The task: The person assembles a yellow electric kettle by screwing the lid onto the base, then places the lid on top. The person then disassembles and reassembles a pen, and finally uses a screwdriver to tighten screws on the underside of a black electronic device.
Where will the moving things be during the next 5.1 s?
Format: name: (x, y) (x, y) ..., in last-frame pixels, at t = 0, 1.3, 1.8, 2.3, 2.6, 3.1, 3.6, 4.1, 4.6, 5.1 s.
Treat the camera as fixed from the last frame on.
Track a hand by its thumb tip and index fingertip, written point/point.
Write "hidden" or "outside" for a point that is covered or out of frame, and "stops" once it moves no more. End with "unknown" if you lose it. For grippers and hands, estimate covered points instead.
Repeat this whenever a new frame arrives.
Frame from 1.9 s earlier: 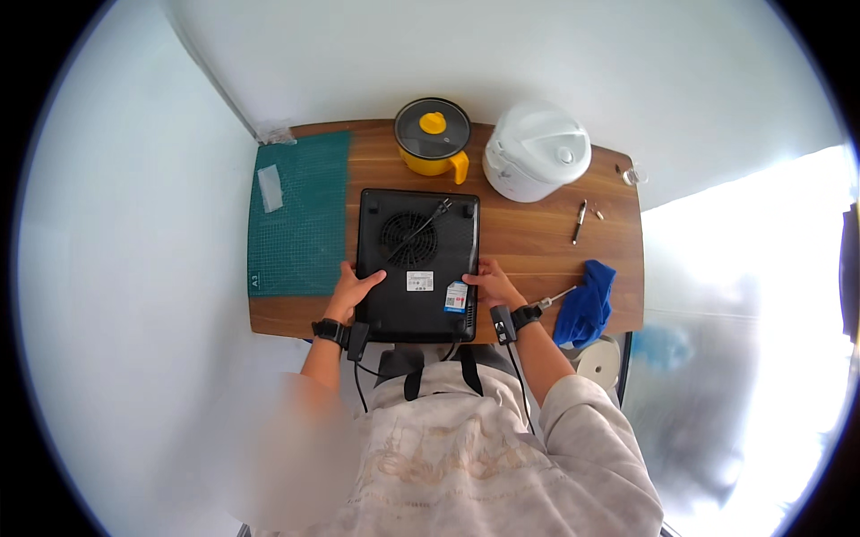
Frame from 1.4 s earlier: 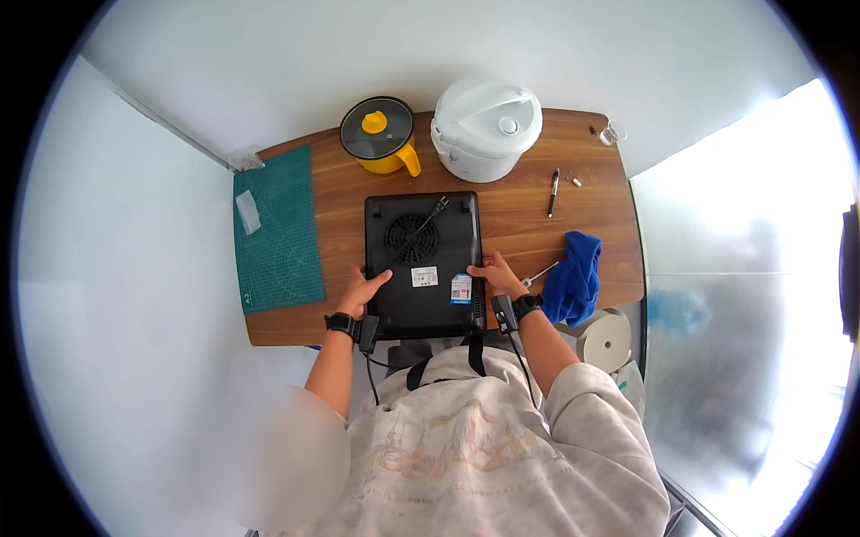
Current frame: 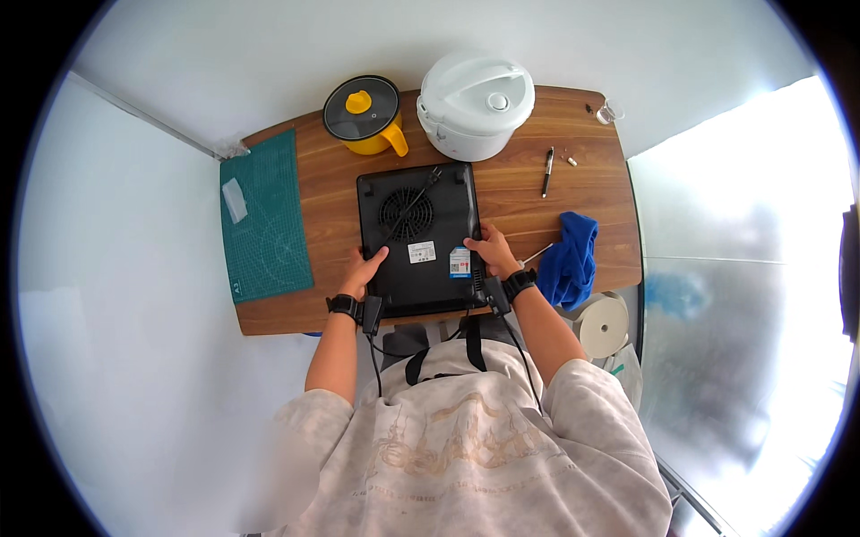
black induction cooktop: (419, 239) (468, 210) (506, 211) (438, 226) stops
gray-handled screwdriver: (525, 260) hidden (578, 262) (611, 259) (634, 271) (626, 292) (624, 295) (624, 292) (610, 288) (547, 324)
left hand: (387, 249)/(366, 248) (437, 214)/(414, 217) (464, 231)/(447, 222) (585, 253)/(583, 248) (575, 263)/(574, 258) (573, 280)/(580, 270) unknown
right hand: (465, 241)/(473, 227) (513, 209)/(514, 201) (571, 247)/(572, 241) (605, 268)/(605, 267) (639, 282)/(636, 271) (633, 301)/(627, 289) (630, 304)/(624, 293) (629, 300)/(623, 289) (613, 290)/(608, 287) (543, 323)/(544, 316)

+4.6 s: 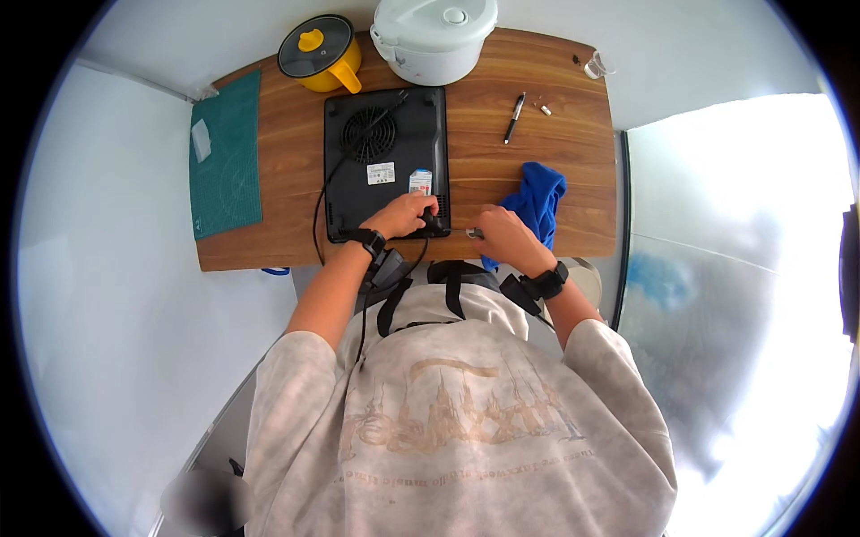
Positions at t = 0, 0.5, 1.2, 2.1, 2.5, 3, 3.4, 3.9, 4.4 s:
gray-handled screwdriver: (477, 234) (370, 270) (436, 323) (447, 323) (434, 329) (433, 328) (453, 333) (464, 328) (456, 331)
left hand: (422, 224)/(431, 213) (346, 257)/(352, 245) (398, 295)/(402, 284) (407, 297)/(411, 286) (403, 295)/(406, 284) (398, 299)/(401, 288) (395, 296)/(398, 285) (406, 295)/(409, 283) (404, 295)/(407, 283)
right hand: (479, 237)/(476, 232) (362, 267)/(369, 259) (439, 316)/(447, 317) (449, 316)/(461, 313) (433, 330)/(431, 318) (428, 331)/(439, 326) (458, 345)/(462, 333) (469, 338)/(472, 325) (457, 336)/(462, 330)

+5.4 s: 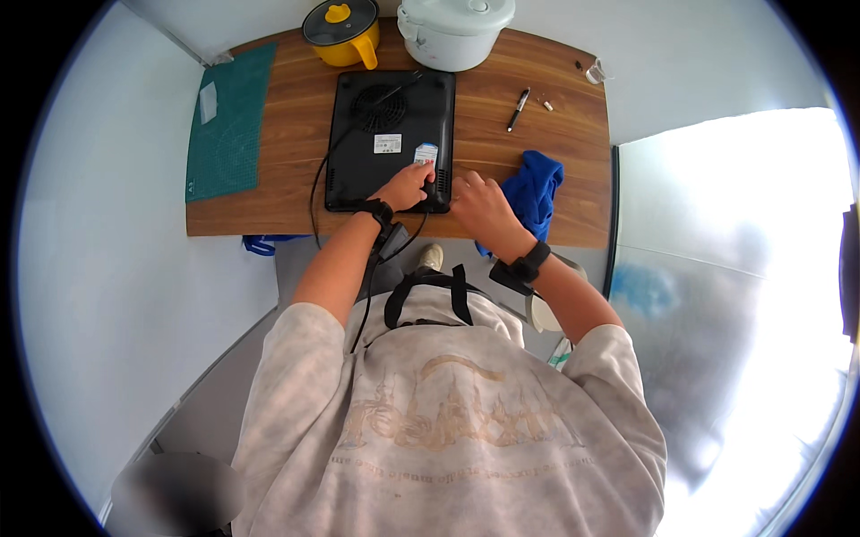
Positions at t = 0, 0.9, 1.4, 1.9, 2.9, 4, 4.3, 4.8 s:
gray-handled screwdriver: hidden (477, 220) (475, 224) (478, 223) (443, 175) (526, 221) (535, 214) (542, 205)
right hand: (463, 209)/(464, 209) (480, 222)/(485, 226) (479, 224)/(483, 228) (482, 224)/(486, 227) (454, 207)/(454, 205) (535, 233)/(537, 220) (542, 225)/(544, 213) (549, 206)/(548, 210)

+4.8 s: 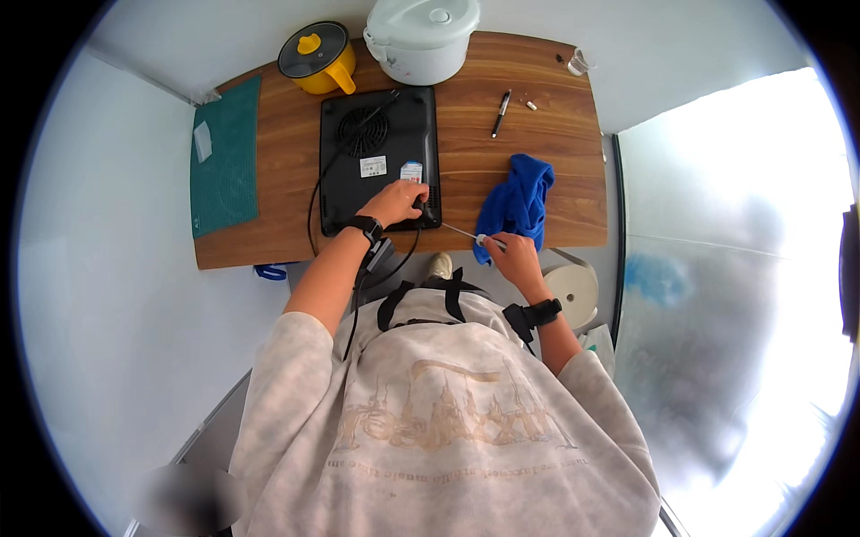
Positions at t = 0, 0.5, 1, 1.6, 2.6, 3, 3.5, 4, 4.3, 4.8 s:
gray-handled screwdriver: (481, 239) (465, 245) (451, 244) (438, 250) (404, 232) (389, 225) (421, 233) (389, 235) (429, 263) (443, 257)
left hand: (419, 211)/(420, 198) (410, 219)/(411, 205) (404, 219)/(405, 206) (395, 226)/(396, 213) (378, 227)/(378, 214) (369, 227)/(369, 215) (380, 225)/(381, 212) (386, 240)/(387, 227) (381, 233)/(381, 221) (390, 221)/(388, 211)
right hand: (486, 239)/(489, 242) (470, 243)/(476, 250) (454, 242)/(465, 254) (441, 249)/(454, 259) (398, 225)/(406, 225) (385, 215)/(395, 215) (420, 233)/(433, 229) (403, 249)/(397, 241) (434, 269)/(442, 262) (449, 267)/(457, 258)

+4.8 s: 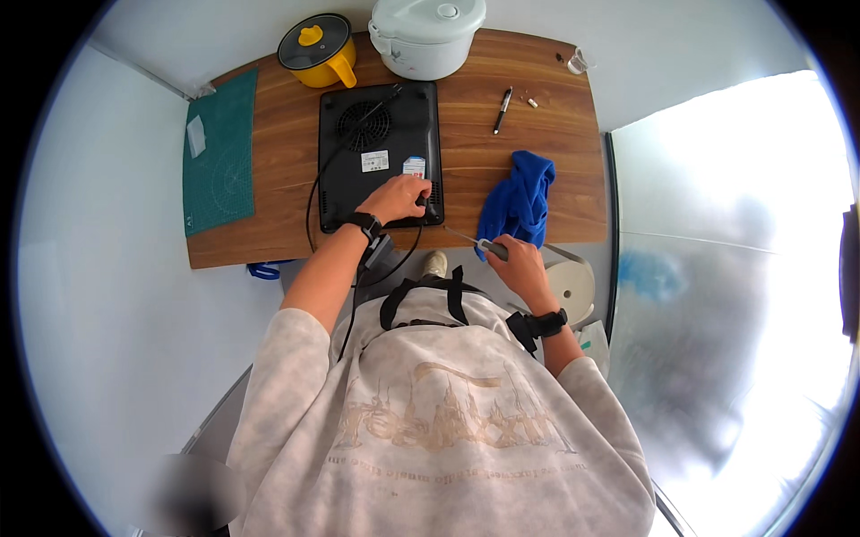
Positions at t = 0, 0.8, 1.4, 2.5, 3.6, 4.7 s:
gray-handled screwdriver: (482, 244) (496, 244) (492, 246) (490, 242) (476, 227) (463, 217)
left hand: (421, 207)/(420, 196) (437, 215)/(436, 200) (435, 216)/(433, 200) (432, 217)/(430, 200) stops
right hand: (489, 255)/(496, 246) (502, 250)/(508, 245) (497, 252)/(502, 246) (495, 246)/(501, 241) (479, 229)/(482, 226) (451, 222)/(460, 205)

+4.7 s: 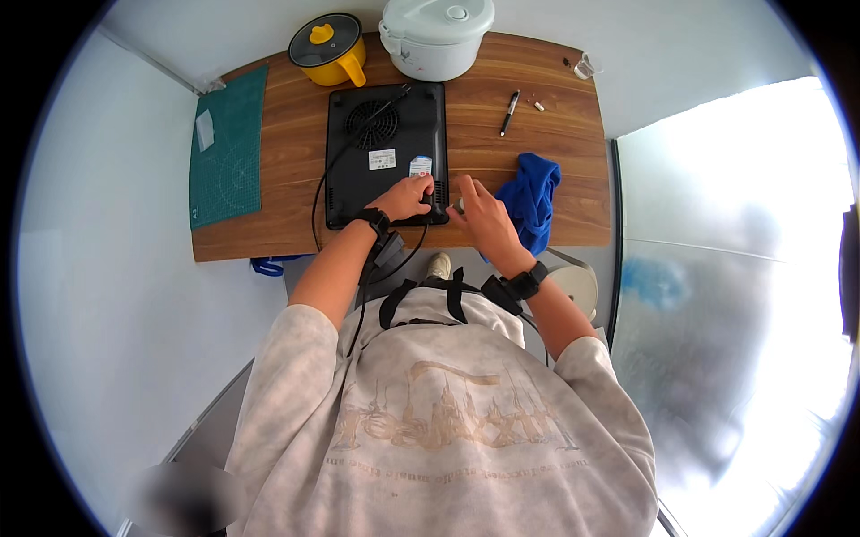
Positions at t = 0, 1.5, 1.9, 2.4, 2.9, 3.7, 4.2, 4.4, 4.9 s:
gray-handled screwdriver: (462, 204) (486, 247) (489, 241) (486, 235) (486, 232) (472, 225) (470, 221) (469, 217) (456, 208)
right hand: (451, 209)/(459, 192) (493, 264)/(494, 248) (493, 250)/(495, 246) (490, 246)/(493, 235) (490, 244)/(492, 230) (474, 226)/(480, 218) (469, 220)/(484, 218) (465, 219)/(479, 208) (460, 215)/(460, 196)

